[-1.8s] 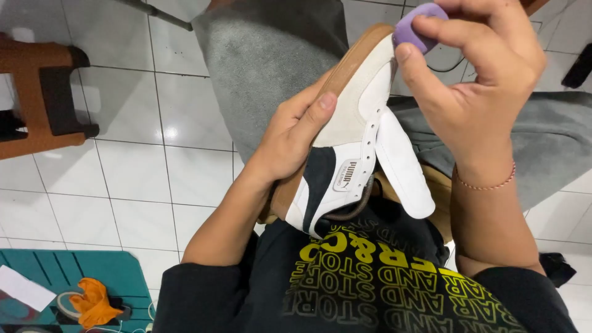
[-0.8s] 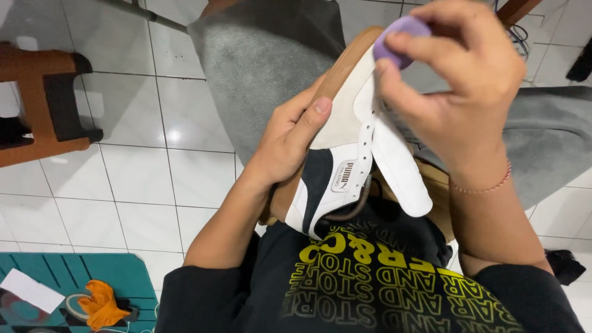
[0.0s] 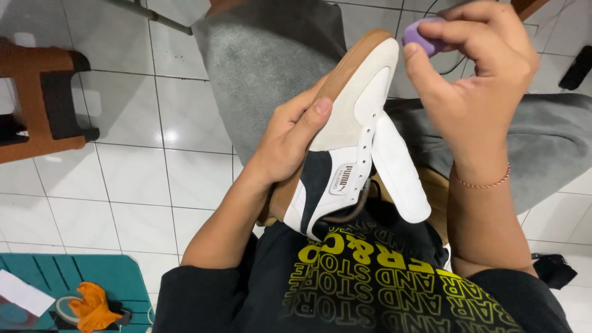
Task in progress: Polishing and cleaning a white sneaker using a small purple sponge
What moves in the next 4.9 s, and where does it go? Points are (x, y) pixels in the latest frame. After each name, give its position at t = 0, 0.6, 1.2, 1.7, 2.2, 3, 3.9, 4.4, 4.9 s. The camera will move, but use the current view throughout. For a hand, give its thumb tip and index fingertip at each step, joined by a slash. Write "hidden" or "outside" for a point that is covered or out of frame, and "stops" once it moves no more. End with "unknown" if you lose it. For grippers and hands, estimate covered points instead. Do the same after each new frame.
white Puma sneaker: (339, 142) (339, 140) (338, 143) (334, 155) (332, 153) (322, 156) (442, 262) (389, 149) (401, 167)
small purple sponge: (424, 35) (412, 61) (406, 74) (443, 27) (403, 88) (471, 76) (484, 140) (490, 167) (521, 187)
left hand: (326, 101)/(347, 77) (324, 100)/(347, 81) (320, 100)/(334, 117) (310, 103)/(323, 125) (307, 102)/(312, 127) (275, 100)/(321, 97) (411, 216)/(468, 203) (363, 79)/(400, 72) (365, 109)/(398, 117)
right hand: (416, 35)/(421, 29) (395, 65)/(411, 62) (388, 87)/(405, 80) (424, 37)/(436, 28) (385, 97)/(403, 91) (497, 70)/(484, 57) (505, 168)/(503, 169) (515, 170)/(501, 153) (549, 204)/(541, 180)

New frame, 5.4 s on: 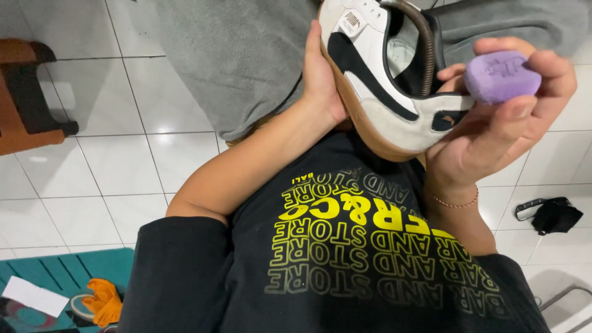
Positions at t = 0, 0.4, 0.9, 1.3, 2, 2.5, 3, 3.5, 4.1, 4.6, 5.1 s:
white Puma sneaker: (388, 74) (413, 70) (466, 50) (380, 22) (122, 21) outside outside (139, 4) outside (141, 9) (143, 11)
small purple sponge: (501, 77) (575, 25) outside (577, 21) (331, 47) outside outside outside outside outside outside
left hand: (315, 21)/(362, 29) (331, 38)/(359, 47) (451, 138)/outside (400, 110)/(286, 10) (186, 84)/(157, 73) (227, 38)/(209, 30) (255, 61)/(233, 39) (249, 65)/(241, 60) (242, 63)/(240, 59) (251, 63)/(246, 57) (252, 65)/(246, 62)
right hand: (524, 101)/(534, 58) outside outside unknown

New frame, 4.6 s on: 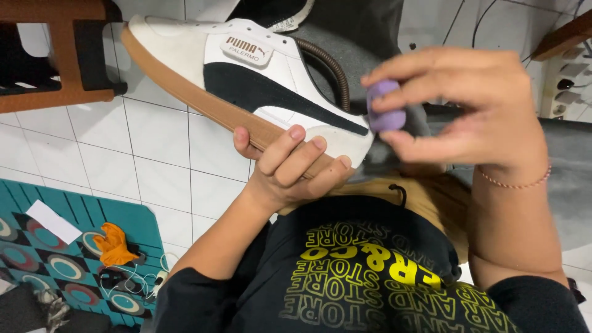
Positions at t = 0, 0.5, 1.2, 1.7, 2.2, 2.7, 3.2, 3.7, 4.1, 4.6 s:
small purple sponge: (386, 106) (391, 121) (388, 137) (407, 122) (404, 110) (406, 118) (381, 166) (404, 111) (404, 133) (390, 154)
right hand: (372, 128)/(375, 107) (383, 147)/(387, 130) (373, 154)/(385, 140) (384, 141)/(410, 120) (387, 128)/(406, 108) (386, 141)/(411, 115) (370, 185)/(382, 177) (383, 116)/(403, 113) (384, 145)/(405, 142) (372, 176)/(386, 163)

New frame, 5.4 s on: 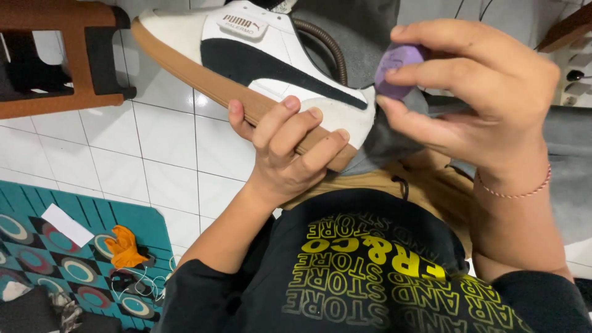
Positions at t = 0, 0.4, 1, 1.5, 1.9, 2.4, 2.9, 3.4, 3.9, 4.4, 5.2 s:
white Puma sneaker: (257, 74) (260, 73) (259, 71) (265, 68) (268, 95) (381, 283) (472, 300) (488, 317) (482, 294) (483, 305) (485, 297)
small purple sponge: (398, 72) (405, 86) (397, 44) (437, 35) (484, 105) (532, 148) outside outside (583, 312) (589, 261) (460, 319)
left hand: (329, 132)/(342, 136) (333, 132)/(337, 136) (329, 132)/(335, 134) (324, 129)/(338, 133) (308, 151)/(311, 154) outside (398, 307)/(483, 248) outside/(488, 237) (454, 289)/(485, 232) (460, 305)/(490, 241) (462, 299)/(492, 231)
right hand: (378, 81)/(394, 75) (382, 105)/(408, 89) (378, 55)/(392, 44) (423, 47)/(456, 21) (514, 104)/(500, 86) (563, 159)/(555, 143) outside outside (544, 323)/outside (565, 278)/outside (419, 325)/outside

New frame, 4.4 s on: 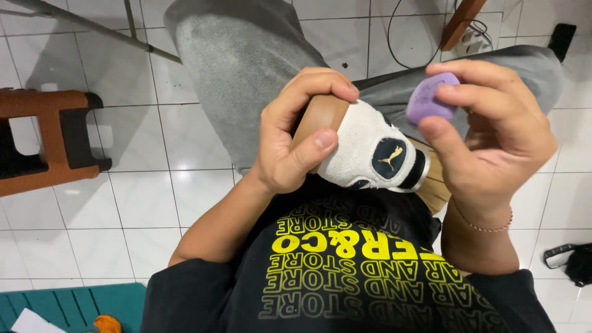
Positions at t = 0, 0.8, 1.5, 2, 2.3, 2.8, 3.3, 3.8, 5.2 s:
white Puma sneaker: (359, 143) (359, 137) (361, 139) (363, 142) (359, 145) (356, 135) (360, 137) (361, 136) (326, 118)
small purple sponge: (432, 99) (389, 208) (451, 136) (437, 195) (430, 178) (431, 161) (436, 151) (441, 126) (377, 122)
left hand: (330, 135)/(350, 97) (328, 129)/(349, 91) (332, 129)/(351, 92) (334, 131)/(352, 94) (333, 137)/(354, 99) (329, 126)/(348, 90) (336, 131)/(354, 94) (333, 128)/(351, 89) (353, 43)/(392, 80)
right hand: (423, 117)/(442, 96) (366, 237)/(378, 227) (438, 168)/(465, 132) (422, 218)/(443, 210) (407, 205)/(437, 195) (414, 184)/(444, 167) (420, 179)/(443, 151) (424, 147)/(446, 121) (375, 161)/(381, 123)

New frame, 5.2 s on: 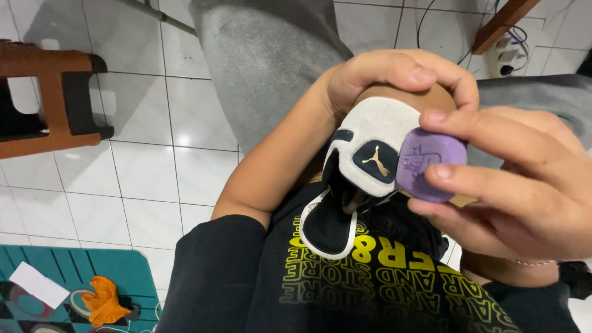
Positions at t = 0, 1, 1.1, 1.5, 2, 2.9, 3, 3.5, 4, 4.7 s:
white Puma sneaker: (375, 153) (381, 170) (380, 166) (378, 175) (375, 175) (383, 191) (375, 190) (390, 288) (366, 276) (349, 145)
small purple sponge: (431, 165) (437, 195) (446, 148) (439, 132) (429, 211) (499, 204) (525, 215) outside (562, 152) (411, 135)
left hand: (428, 81)/(456, 121) (446, 99)/(466, 144) (446, 91)/(467, 123) (432, 103)/(458, 124) (445, 117)/(453, 156) (423, 141)/(459, 180) (401, 140)/(458, 176) (394, 249)/(454, 191) (360, 262)/(349, 182) (362, 106)/(360, 86)
right hand: (420, 204)/(437, 170) (430, 234)/(454, 211) (415, 179)/(455, 153) (407, 159)/(446, 143) (428, 252)/(437, 225) (499, 243)/(542, 197) (550, 254)/(569, 195) outside outside (392, 150)/(417, 139)

